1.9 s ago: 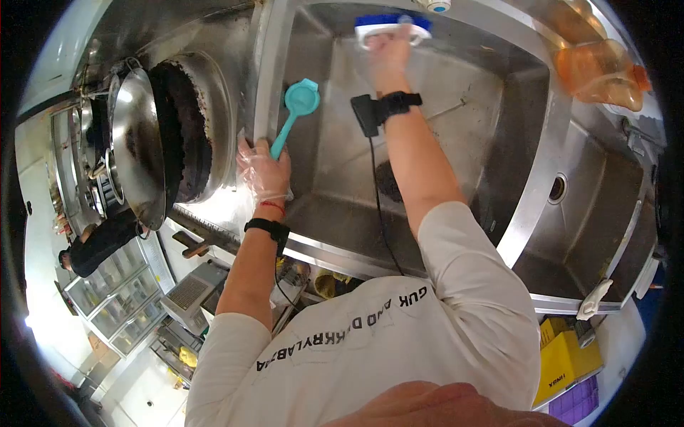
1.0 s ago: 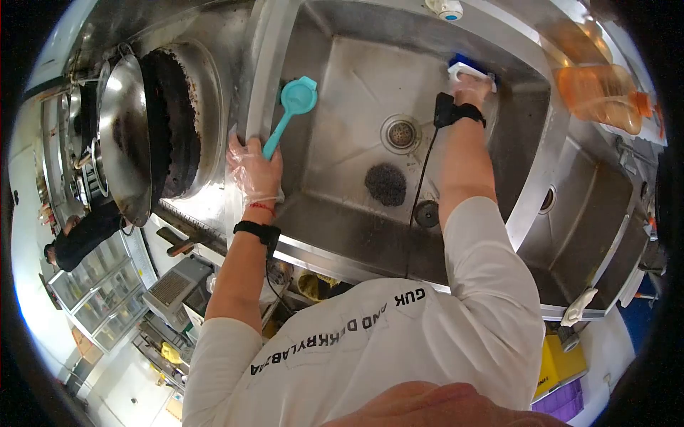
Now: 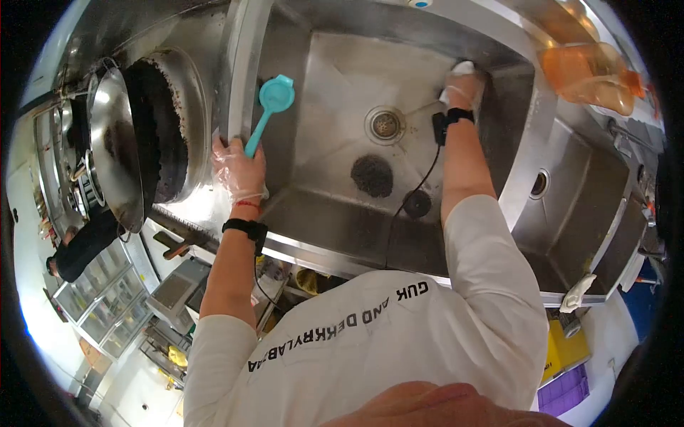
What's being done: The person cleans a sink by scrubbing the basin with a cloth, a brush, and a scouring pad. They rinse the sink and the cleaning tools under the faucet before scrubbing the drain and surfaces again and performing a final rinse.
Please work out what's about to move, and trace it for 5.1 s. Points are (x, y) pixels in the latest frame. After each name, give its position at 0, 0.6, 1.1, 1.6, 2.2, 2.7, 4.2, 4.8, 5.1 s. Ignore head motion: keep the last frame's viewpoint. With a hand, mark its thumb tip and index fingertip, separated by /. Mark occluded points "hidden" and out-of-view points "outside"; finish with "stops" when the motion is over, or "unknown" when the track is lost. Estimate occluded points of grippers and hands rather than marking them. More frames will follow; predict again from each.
white scrub brush with blue bristles: (460, 78) (419, 80) (396, 107) (401, 36) (405, 31) (429, 10) (371, 69) (477, 211) (475, 247)
teal long-handled steel wool brush: (266, 113) (267, 113) (267, 114) (261, 121) (258, 122) (257, 124) (304, 130) (351, 194) (361, 219)
white faucet knob with blue cap: (421, 3) (421, 3) (421, 3) (421, 3) outside outside hidden (426, 9) (426, 9)
left hand: (257, 146)/(239, 141) (257, 147)/(239, 143) (258, 150)/(239, 143) (253, 152)/(234, 147) (252, 154)/(233, 147) (249, 155)/(232, 148) (303, 174)/(297, 165) (342, 222)/(372, 213) (347, 244)/(387, 235)
right hand: (449, 72)/(459, 76) (418, 83)/(429, 81) (394, 113)/(405, 105) (437, 1)/(422, 6) outside/(416, 5) outside (385, 54)/(382, 52) (480, 209)/(472, 206) (483, 246)/(476, 242)

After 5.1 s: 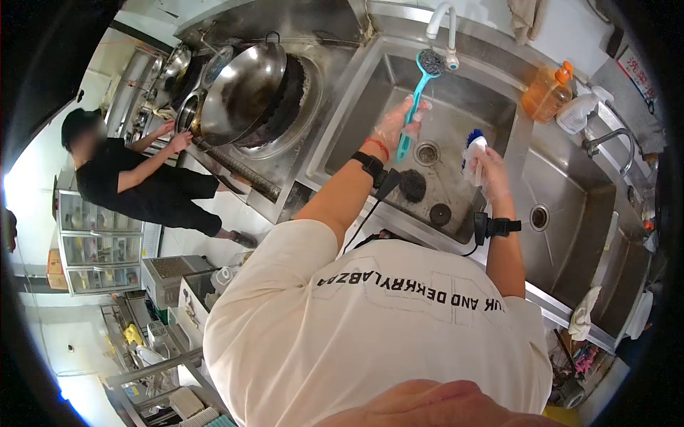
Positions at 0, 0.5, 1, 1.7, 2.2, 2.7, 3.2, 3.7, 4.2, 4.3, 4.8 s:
white scrub brush with blue bristles: (474, 156) (476, 163) (488, 85) (469, 70) (472, 111) (470, 114) (434, 67) (427, 65) (428, 77) (427, 81) (444, 134)
teal long-handled steel wool brush: (420, 88) (421, 86) (434, 101) (433, 92) (419, 81) (421, 80) (392, 99) (371, 125) (360, 140) (358, 141) (346, 133)
left hand: (413, 98)/(428, 109) (415, 93)/(428, 103) (421, 109)/(431, 121) (417, 108)/(422, 117) (414, 89)/(425, 97) (415, 87)/(425, 96) (391, 111)/(394, 113) (374, 136)/(375, 137) (362, 155)/(355, 148) (360, 156)/(352, 148) (343, 149)/(337, 144)
right hand: (478, 151)/(475, 154) (481, 158)/(477, 160) (456, 94)/(475, 78) (455, 79)/(463, 75) (470, 106)/(467, 108) (467, 111)/(465, 113) (434, 70)/(433, 69) (431, 66)/(429, 61) (430, 63)/(428, 61) (427, 67)/(426, 65) (440, 129)/(444, 122)

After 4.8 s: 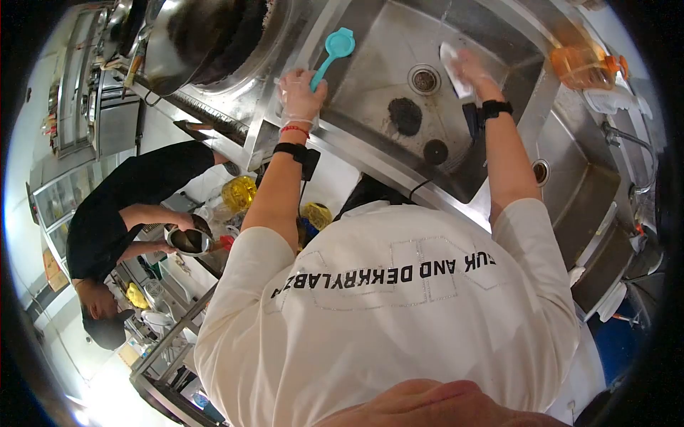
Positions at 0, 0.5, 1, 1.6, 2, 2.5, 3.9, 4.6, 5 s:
white scrub brush with blue bristles: (453, 68) (438, 92) (425, 87) (468, 93) (437, 86) (450, 87) (461, 103) (479, 127) (479, 127)
teal long-handled steel wool brush: (327, 62) (335, 63) (346, 42) (346, 40) (347, 40) (348, 39) (349, 39) (459, 84) (513, 123)
left hand: (323, 84)/(314, 75) (325, 79)/(318, 71) (334, 59)/(325, 52) (335, 55)/(326, 49) (335, 54)/(326, 49) (335, 54)/(326, 48) (338, 56)/(328, 50) (462, 106)/(457, 104) (483, 131)/(481, 129)
right hand: (450, 62)/(454, 52) (441, 91)/(439, 84) (431, 83)/(433, 79) (459, 94)/(463, 96) (438, 85)/(445, 87) (449, 83)/(453, 83) (458, 109)/(464, 103) (439, 130)/(444, 114) (497, 148)/(501, 144)

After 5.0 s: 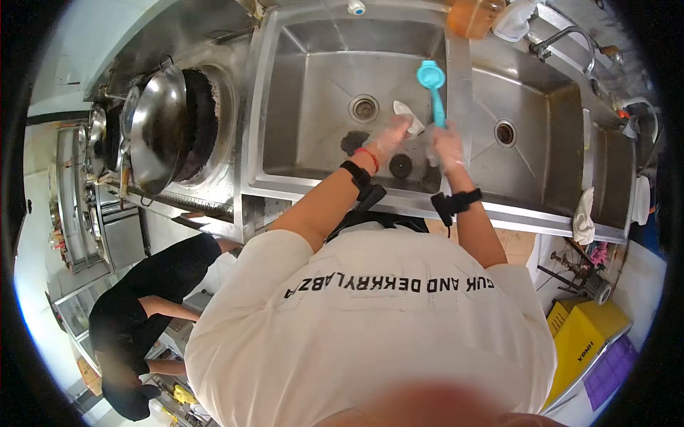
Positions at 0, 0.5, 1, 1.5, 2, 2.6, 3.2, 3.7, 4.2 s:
white scrub brush with blue bristles: (408, 117) (407, 114) (377, 80) (331, 25) (330, 24) (311, 15) (300, 19) (310, 29) (276, 125)
teal long-handled steel wool brush: (436, 98) (464, 110) (461, 104) (421, 79) (408, 75) (405, 64) (404, 88) (407, 92) (380, 82)
left hand: (410, 120)/(412, 120) (418, 117)/(407, 121) (380, 83)/(375, 88) (332, 31)/(330, 35) (324, 30)/(324, 35) (312, 26)/(311, 28) (303, 30)/(299, 32) (313, 41)/(309, 40) (276, 135)/(269, 136)
right hand: (433, 127)/(438, 123) (468, 147)/(467, 144) (465, 143)/(463, 139) (435, 118)/(434, 113) (426, 110)/(426, 108) (422, 94)/(421, 102) (414, 114)/(418, 110) (414, 119)/(418, 116) (397, 104)/(404, 91)

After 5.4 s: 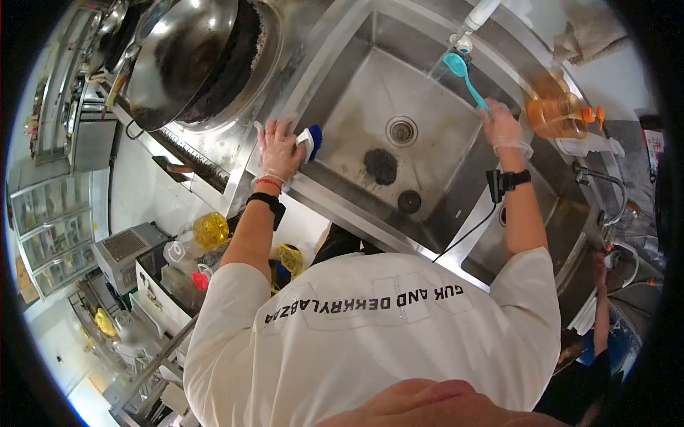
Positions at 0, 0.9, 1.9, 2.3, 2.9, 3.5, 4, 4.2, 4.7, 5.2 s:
white scrub brush with blue bristles: (310, 143) (325, 121) (328, 119) (328, 118) (327, 115) (318, 116) (322, 113) stops
teal long-handled steel wool brush: (469, 86) (435, 60) (491, 113) (440, 59) (447, 88) (478, 102) (452, 90) (462, 88) (436, 58) (425, 54)
left hand: (302, 146)/(296, 142) (317, 122)/(310, 114) (317, 111)/(315, 108) (319, 109)/(316, 107) (316, 109)/(312, 106) (310, 108)/(300, 112) (312, 109)/(305, 111) (315, 100)/(308, 111) (317, 104)/(310, 106) (320, 97)/(313, 103)
right hand: (485, 111)/(488, 100) (453, 89)/(458, 81) (491, 136)/(498, 132) (456, 88)/(461, 81) (454, 125)/(461, 120) (476, 128)/(477, 131) (451, 108)/(455, 112) (471, 118)/(477, 115) (453, 84)/(457, 81) (447, 78)/(450, 77)

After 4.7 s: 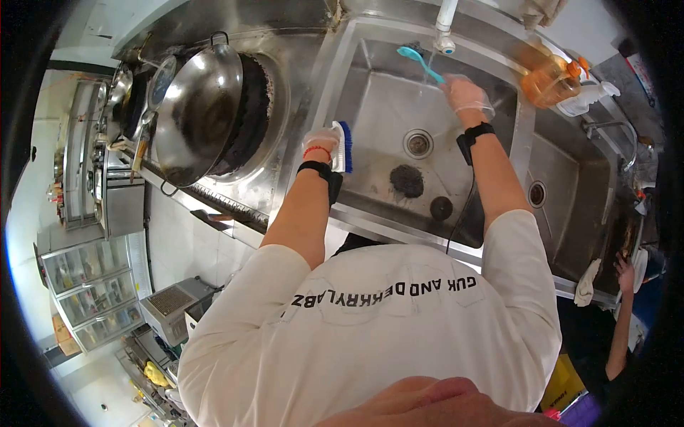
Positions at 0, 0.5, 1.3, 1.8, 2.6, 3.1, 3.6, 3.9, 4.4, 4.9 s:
teal long-handled steel wool brush: (424, 66) (415, 66) (438, 41) (448, 69) (406, 66) (393, 55) (418, 74) (397, 70) (442, 91) (452, 88)
right hand: (446, 85)/(449, 82) (440, 81)/(443, 80) (449, 63)/(460, 61) (470, 107)/(474, 96) (432, 76)/(432, 76) (417, 68)/(424, 66) (442, 85)/(443, 87) (419, 80)/(421, 80) (458, 113)/(457, 121) (468, 116)/(460, 135)

